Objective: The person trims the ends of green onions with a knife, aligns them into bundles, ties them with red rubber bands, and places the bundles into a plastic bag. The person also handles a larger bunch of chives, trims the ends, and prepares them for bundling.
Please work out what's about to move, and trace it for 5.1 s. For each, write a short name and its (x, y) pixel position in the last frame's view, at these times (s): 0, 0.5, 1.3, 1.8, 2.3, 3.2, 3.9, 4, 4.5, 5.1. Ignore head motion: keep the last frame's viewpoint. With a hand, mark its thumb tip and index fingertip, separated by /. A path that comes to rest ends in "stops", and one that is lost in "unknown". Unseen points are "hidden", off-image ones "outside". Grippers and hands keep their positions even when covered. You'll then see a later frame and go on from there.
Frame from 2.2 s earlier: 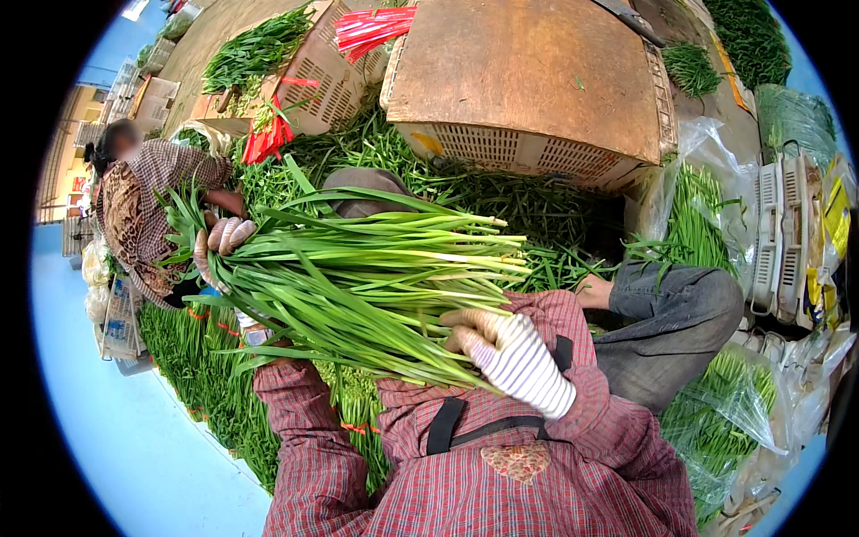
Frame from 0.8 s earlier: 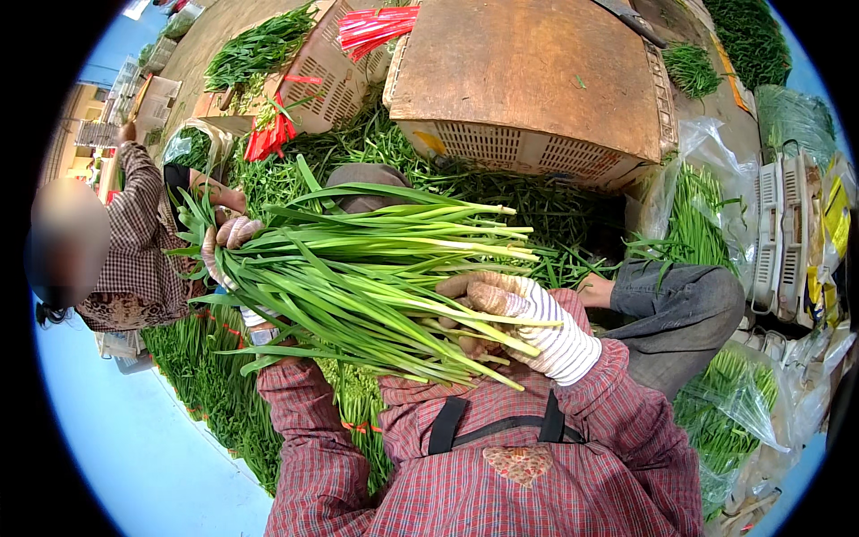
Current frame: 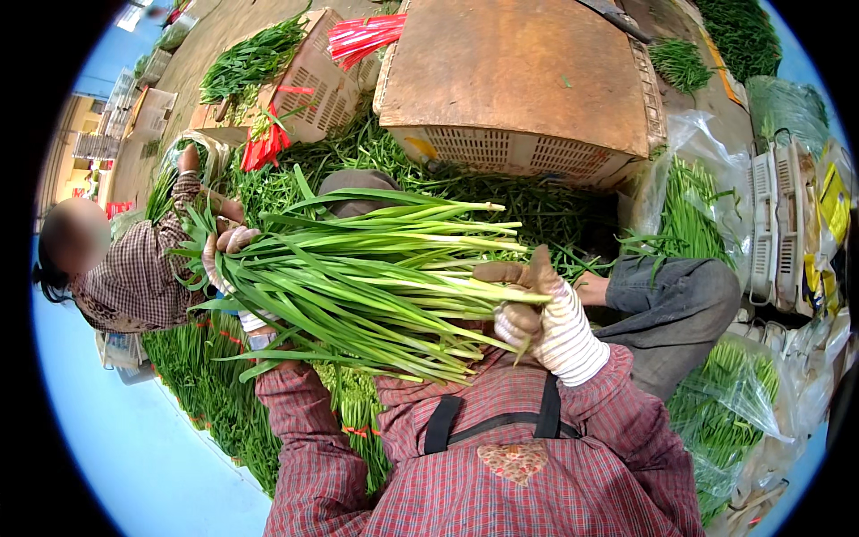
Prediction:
bunch of green chives: (357, 278) (357, 276) (359, 270) (359, 271) (356, 271) (346, 270) (356, 277) (353, 270) (371, 212) (369, 207)
left hand: (208, 237)/(218, 252) (208, 235)/(216, 245) (222, 240)/(234, 237) (222, 238)/(231, 234) (212, 237)/(222, 233) (205, 244)/(216, 238) (210, 251)/(222, 244) (203, 240)/(216, 235) (203, 223)/(218, 213) (219, 222)/(233, 212)
right hand: (545, 252)/(472, 277) (603, 262)/(618, 216) (573, 285)/(580, 264) (515, 274)/(520, 262) (512, 236)/(506, 226) (509, 200)/(509, 176) (524, 277)/(504, 267) (488, 318)/(468, 286) (543, 161)/(530, 162) (438, 336)/(450, 322)

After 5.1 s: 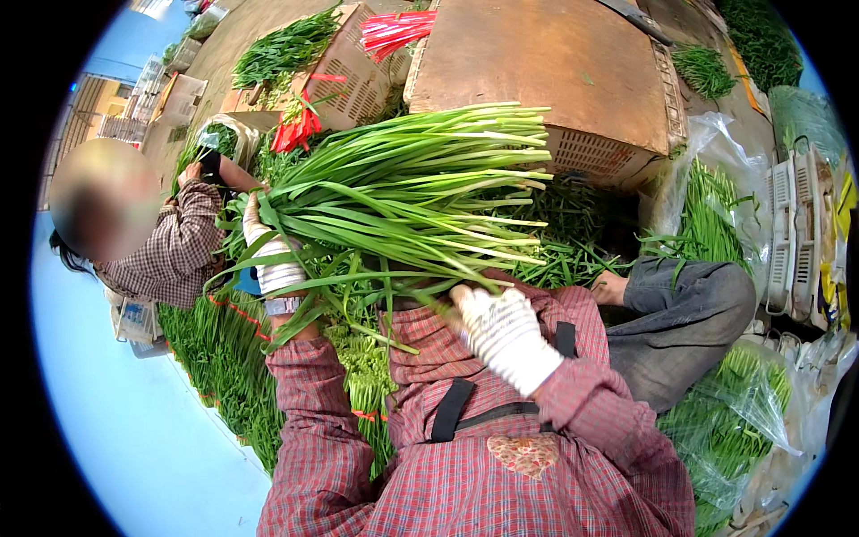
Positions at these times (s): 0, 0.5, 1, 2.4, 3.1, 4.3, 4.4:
left hand: (247, 196)/(262, 188) (253, 197)/(267, 186) (251, 202)/(262, 193) (263, 205)/(273, 199) stops
right hand: (455, 317)/(469, 304) (397, 347)/(412, 323) (497, 315)/(508, 309) (474, 357)/(472, 336) (505, 287)/(506, 259) (601, 258)/(597, 236) (586, 259)/(585, 239)

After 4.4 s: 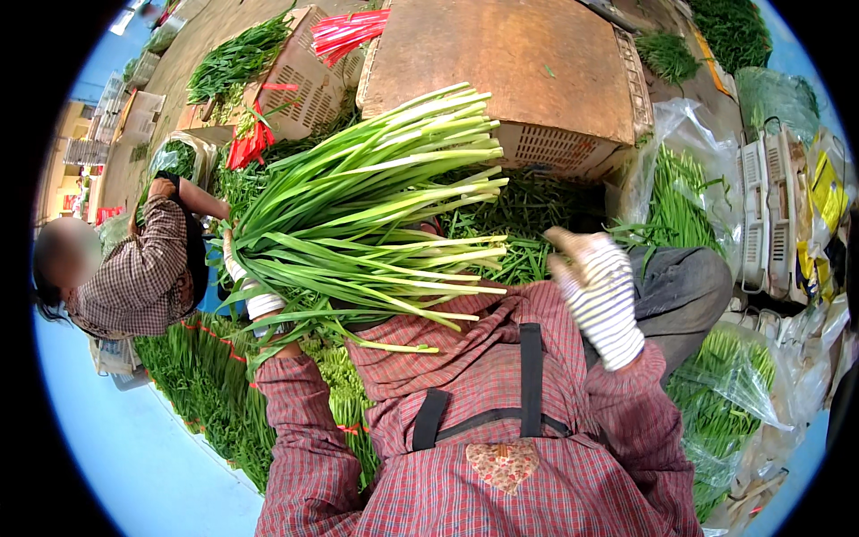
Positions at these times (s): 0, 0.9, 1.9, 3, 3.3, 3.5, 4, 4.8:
bunch of green chives: (362, 208) (366, 210) (371, 209) (345, 219) (336, 217) (341, 219) (321, 217) (302, 257)
left hand: (226, 228)/(236, 220) (226, 230)/(236, 221) (234, 221)/(245, 210) (234, 224)/(240, 208) (231, 227)/(237, 211) (237, 228)/(244, 208) (220, 243)/(226, 218) (199, 261)/(186, 218)
right hand: (553, 259)/(552, 239) (489, 246)/(483, 232) (548, 109)/(528, 43) (418, 297)/(385, 279) (396, 264)/(389, 240) (386, 248)/(390, 227) (354, 279)/(327, 221) (357, 117)/(364, 101)

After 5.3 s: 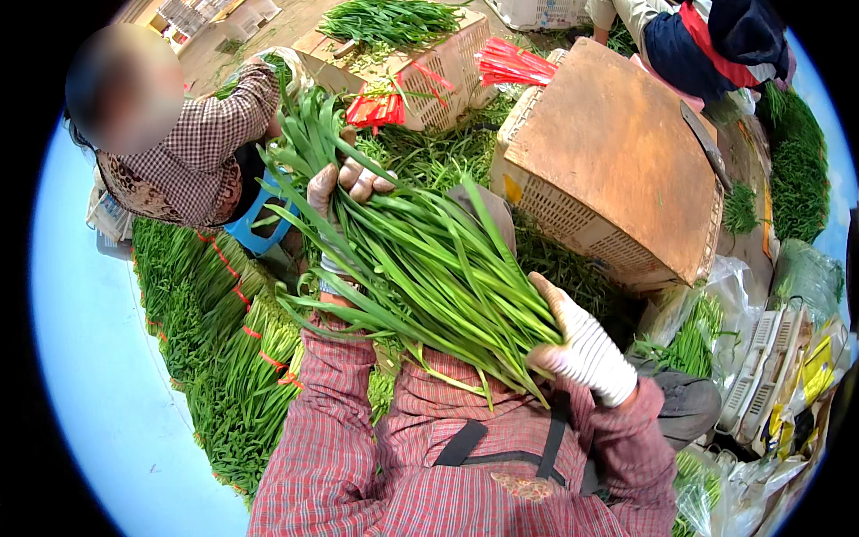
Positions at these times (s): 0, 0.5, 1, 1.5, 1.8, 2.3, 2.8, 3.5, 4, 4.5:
bunch of green chives: (423, 262) (416, 249) (431, 232) (488, 171) (687, 150) (651, 222) (658, 226) (638, 202) (646, 203) (658, 213)
left hand: (323, 170)/(347, 127) (342, 119)/(356, 133) (379, 85)/(400, 102) (474, 34)/(479, 48) outside (608, 241)/(612, 251) (655, 297)/(647, 258) (608, 239)/(615, 256) (615, 239)/(635, 260) (621, 239)/(645, 262)
right hand: (530, 359)/(536, 277) (460, 361)/(513, 287) (451, 358)/(514, 279) (480, 304)/(529, 233) (610, 266)/(608, 218) (644, 277)/(619, 264) (660, 273)/(643, 260) (626, 254)/(611, 249) (655, 259)/(633, 263) (608, 329)/(602, 334)

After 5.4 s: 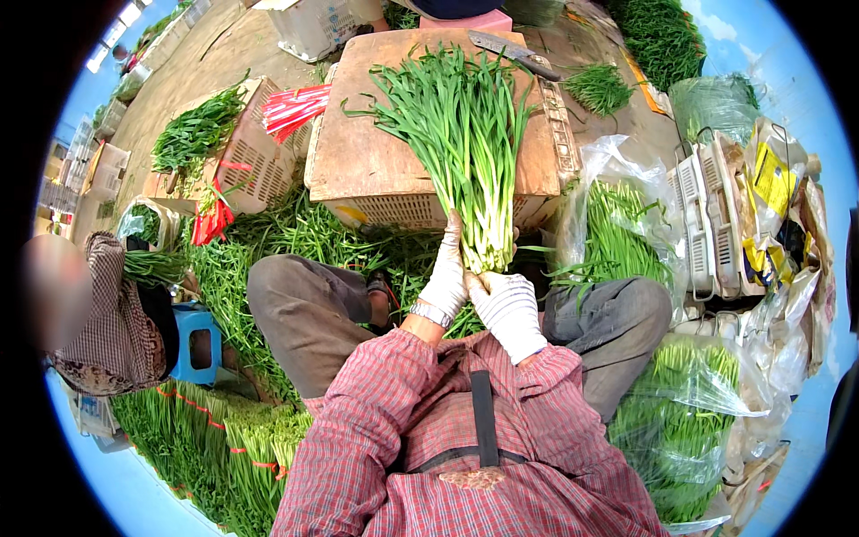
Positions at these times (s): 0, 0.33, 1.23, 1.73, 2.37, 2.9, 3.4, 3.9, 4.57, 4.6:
bunch of green chives: (470, 150) (467, 148) (465, 153) (468, 160) (472, 162) (471, 175) (469, 176) (472, 180) (470, 173) (469, 173)
left hand: (447, 212)/(498, 213) (476, 226)/(491, 219) (475, 236)/(492, 231) (455, 233)/(495, 216) (458, 246)/(496, 226) (477, 273)/(490, 270) (456, 255)/(478, 254) (449, 261)/(487, 250) (455, 251)/(480, 250) (456, 251)/(480, 251)
right hand: (469, 275)/(482, 288) (492, 228)/(515, 219) (493, 221)/(499, 211) (514, 278)/(513, 279) (572, 333)/(573, 326) (489, 227)/(471, 224) (512, 216)/(484, 224) (521, 235)/(487, 238) (493, 229)/(483, 236) (491, 230)/(483, 237)

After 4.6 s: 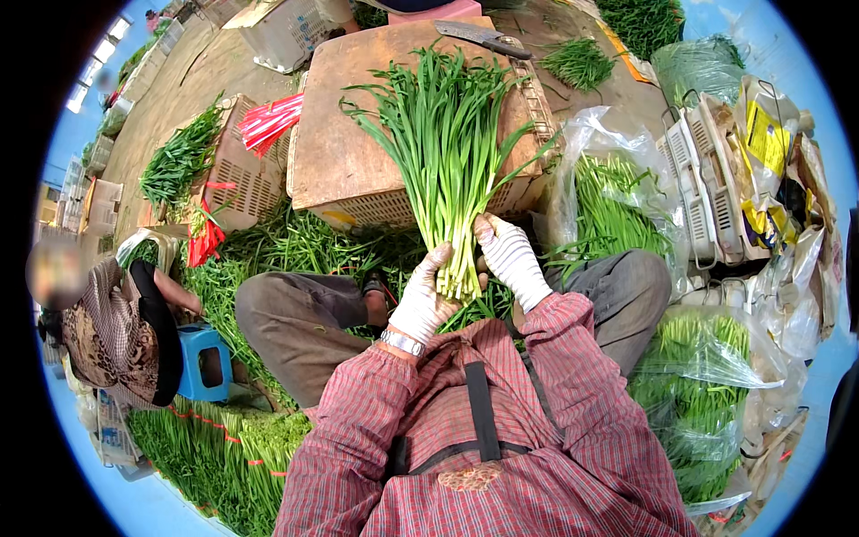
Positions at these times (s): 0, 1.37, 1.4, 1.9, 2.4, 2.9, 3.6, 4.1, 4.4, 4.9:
bunch of green chives: (447, 164) (498, 166) (499, 165) (505, 169) (511, 167) (510, 170) (477, 133) (418, 25) (427, 60) (400, 132)
left hand: (441, 244)/(467, 241) (410, 266)/(412, 263) (417, 266)/(418, 261) (460, 242)/(457, 247) (383, 294)/(379, 267) (449, 298)/(446, 286) (446, 247)/(414, 172) (433, 130)/(434, 100) (442, 169)/(426, 136) (428, 205)/(441, 190)
right hand: (475, 219)/(470, 227) (497, 221)/(473, 210) (495, 222)/(471, 211) (502, 220)/(473, 196) (503, 213)/(477, 197) (498, 213)/(468, 204) (443, 197)/(442, 171) (394, 114)/(412, 70) (415, 126)/(419, 119) (436, 176)/(455, 166)

